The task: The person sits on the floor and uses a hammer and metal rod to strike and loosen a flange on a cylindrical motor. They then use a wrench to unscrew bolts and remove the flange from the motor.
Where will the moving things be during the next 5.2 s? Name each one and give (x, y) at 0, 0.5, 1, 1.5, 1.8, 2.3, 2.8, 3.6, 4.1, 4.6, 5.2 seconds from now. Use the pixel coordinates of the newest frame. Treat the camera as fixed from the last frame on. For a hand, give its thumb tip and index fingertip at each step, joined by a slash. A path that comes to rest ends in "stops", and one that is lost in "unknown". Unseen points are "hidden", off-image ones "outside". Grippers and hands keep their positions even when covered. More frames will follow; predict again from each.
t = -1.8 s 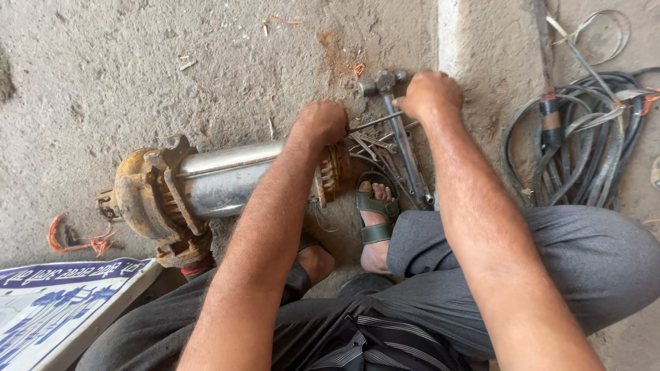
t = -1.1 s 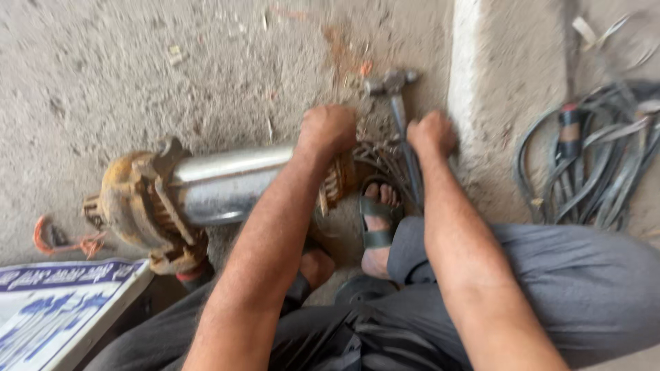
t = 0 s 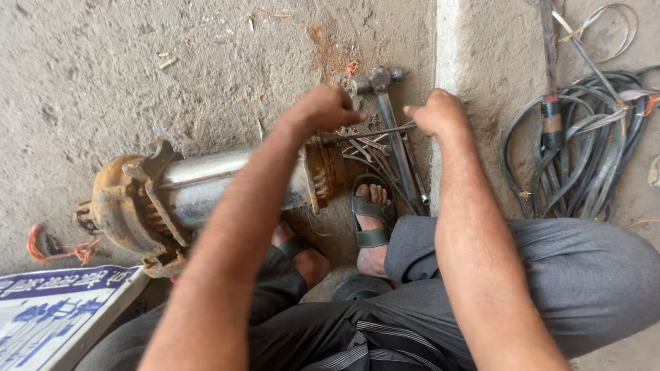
rusty pump motor with steel cylinder and black hose: (194, 194) (190, 190) (164, 196) (144, 192) stops
T-handle socket wrench rod: (375, 132) (375, 127) (323, 103) (325, 86) (322, 95) (318, 86) stops
ball-peen hammer with steel handle: (393, 130) (393, 130) (393, 130) (393, 130) (393, 130) (407, 124) (418, 84) (407, 90) (411, 62) (429, 65) (379, 111)
left hand: (359, 120)/(346, 122) (336, 131)/(330, 127) (271, 112)/(265, 106) (339, 84)/(339, 90) (335, 85)/(335, 91) (338, 70)/(332, 83) (343, 76)/(333, 88) (342, 78)/(333, 89) (343, 71)/(336, 81) (335, 82)/(332, 84) (334, 79)/(329, 86)
right hand: (406, 109)/(436, 98) (410, 107)/(422, 84) (351, 73)/(359, 38) (344, 60)/(360, 17) (404, 88)/(413, 83) (399, 111)/(405, 106) (410, 63)/(421, 53) (407, 82)/(419, 71) (415, 69)/(417, 48) (423, 52)/(436, 42) (384, 36)/(384, 55)

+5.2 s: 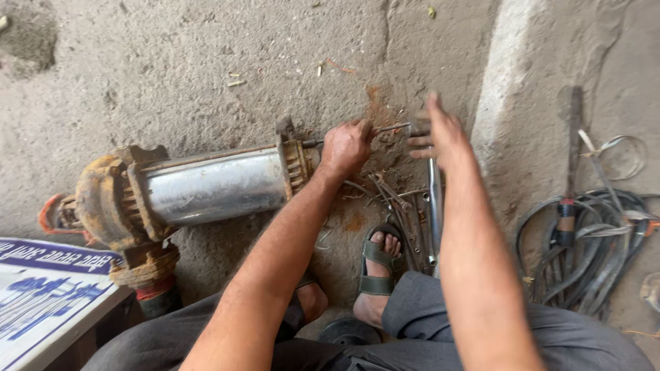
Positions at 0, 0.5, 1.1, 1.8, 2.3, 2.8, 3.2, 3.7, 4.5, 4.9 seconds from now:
rusty pump motor with steel cylinder and black hose: (180, 192) (192, 194) (189, 205) (187, 203) (188, 206) (186, 206) (189, 208) (193, 215) (198, 207) (203, 203)
T-handle socket wrench rod: (359, 134) (359, 136) (359, 155) (359, 146) (383, 146) stops
small steel spanner: hidden hidden hidden hidden hidden (388, 181) (392, 176) (347, 175) (350, 155) (336, 141)
left hand: (375, 131)/(367, 135) (283, 165)/(290, 122) (292, 209)/(288, 138) (292, 210)/(286, 136) (299, 198)/(286, 135) (302, 124)/(289, 120) (300, 131)/(307, 135) (301, 152)/(302, 146) (300, 130)/(302, 124) (120, 187)/(115, 182)
right hand: (428, 108)/(422, 121) (399, 119)/(412, 114) (393, 143)/(408, 136) (400, 105)/(417, 106) (377, 195)/(391, 190) (394, 191)/(394, 171) (393, 186)/(401, 174) (345, 173)/(339, 171) (351, 141)/(341, 153) (323, 130)/(327, 131)

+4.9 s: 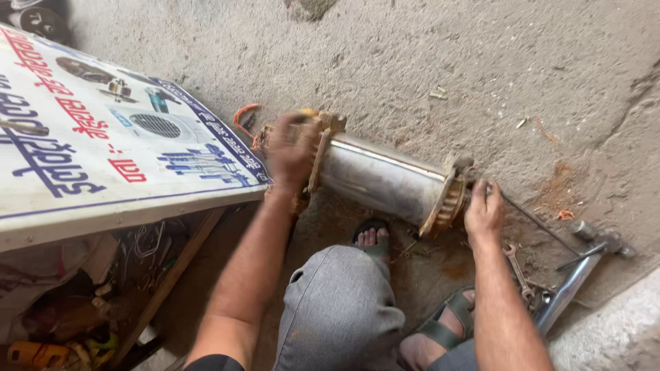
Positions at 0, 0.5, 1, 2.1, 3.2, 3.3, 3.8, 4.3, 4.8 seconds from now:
rusty pump motor with steel cylinder and black hose: (353, 171) (357, 169) (349, 165) (341, 161) (368, 142) (366, 134) (363, 131) (372, 145) (372, 145)
small steel spanner: (487, 191) (490, 188) (484, 186) (466, 206) (545, 211) (512, 227) (491, 226) (491, 206) (491, 197)
left hand: (313, 124)/(310, 119) (356, 96)/(343, 94) (264, 150)/(251, 158) (247, 249)/(244, 241) (225, 71)/(228, 66) (236, 32)/(238, 34) (240, 29)/(240, 34) (457, 134)/(443, 145) (481, 227)/(477, 219)
right hand: (484, 174)/(481, 177) (486, 168)/(490, 174) (479, 168)/(479, 172) (467, 193)/(453, 208) (540, 197)/(518, 206) (495, 217)/(492, 219) (486, 225)/(490, 223) (489, 210)/(494, 207) (504, 194)/(513, 198)

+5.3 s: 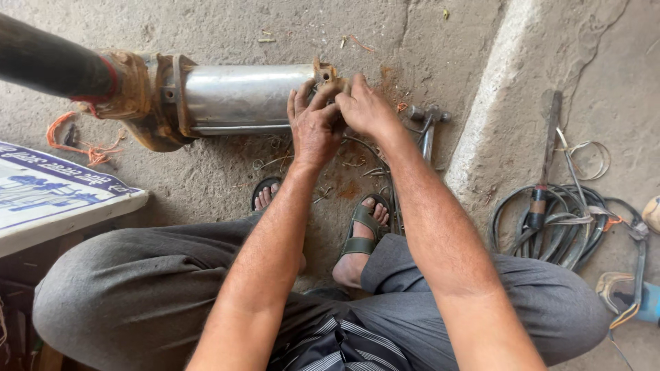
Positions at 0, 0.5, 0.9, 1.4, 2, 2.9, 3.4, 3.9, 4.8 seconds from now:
ball-peen hammer with steel handle: (426, 153) (425, 157) (415, 162) (429, 164) (454, 186) (363, 208) (377, 188) (383, 174) (378, 176)
small steel spanner: (337, 111) (327, 105) (315, 107) (318, 111) (321, 120) (323, 122) (322, 115) (331, 115) (337, 115)
left hand: (345, 115)/(349, 96) (335, 104)/(333, 99) (326, 100)/(321, 98) (324, 108)/(322, 99) (320, 124)/(330, 115) (322, 126)/(331, 113) (324, 125)/(332, 115) (331, 122)/(335, 107) (336, 124)/(343, 111)
right hand: (342, 95)/(355, 90) (406, 175)/(431, 161) (393, 160)/(400, 163) (397, 172)/(401, 173) (405, 193)/(408, 196) (338, 209)/(355, 177) (346, 190)/(359, 159) (363, 178)/(371, 152) (368, 174)/(370, 159)

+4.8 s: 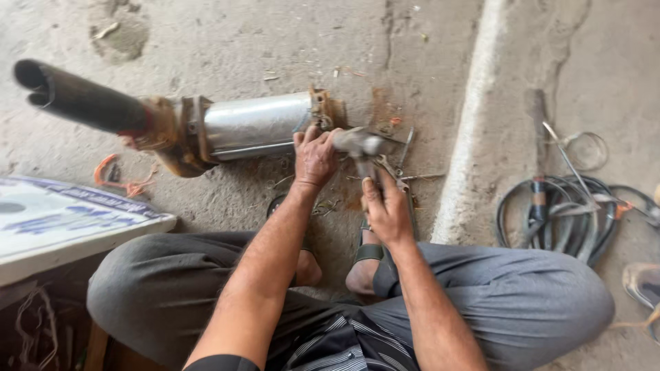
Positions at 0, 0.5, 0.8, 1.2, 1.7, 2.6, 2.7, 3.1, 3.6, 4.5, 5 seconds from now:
T-handle socket wrench rod: (382, 135) (382, 135) (382, 135) (382, 135) (382, 135) (382, 135) (382, 135) (382, 135) (382, 135) (382, 135) (368, 134)
ball-peen hammer with steel handle: (367, 173) (363, 178) (374, 184) (361, 173) (364, 174) (373, 186) (369, 175) (417, 143) (374, 225) (522, 149) (522, 149)
right hand: (364, 179)/(366, 166) (358, 182)/(368, 165) (365, 187)/(375, 158) (361, 186)/(372, 158) (361, 179)/(372, 151) (375, 175)/(378, 159) (375, 176)/(378, 161) (384, 126)/(391, 127) (360, 216)/(359, 200) (463, 120)/(454, 126) (392, 143)/(395, 144)

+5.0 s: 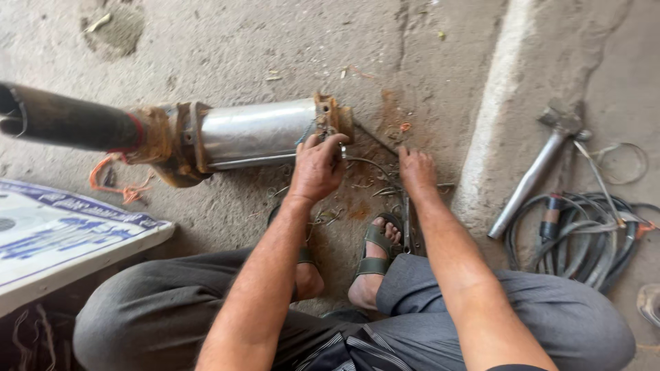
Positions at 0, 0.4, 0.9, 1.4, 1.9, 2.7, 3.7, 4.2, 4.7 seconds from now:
T-handle socket wrench rod: (375, 139) (421, 138) (365, 218) (364, 200) (359, 214) (360, 215) (360, 216) (351, 220) (348, 224)
small steel spanner: (342, 148) (341, 146) (343, 144) (343, 143) (331, 144) (343, 146) (342, 152) (332, 156) (329, 158)
left hand: (338, 159)/(345, 139) (344, 156)/(348, 141) (356, 159)/(347, 142) (359, 150)/(347, 143) (337, 155)/(340, 144) (287, 152)/(283, 119) unknown
right hand: (401, 148)/(403, 148) (413, 155)/(422, 142) (371, 242)/(377, 210) (371, 219)/(372, 214) (343, 245)/(343, 212) (339, 249)/(341, 234) (342, 256)/(359, 225) (342, 254)/(354, 236) (337, 233)/(346, 225)

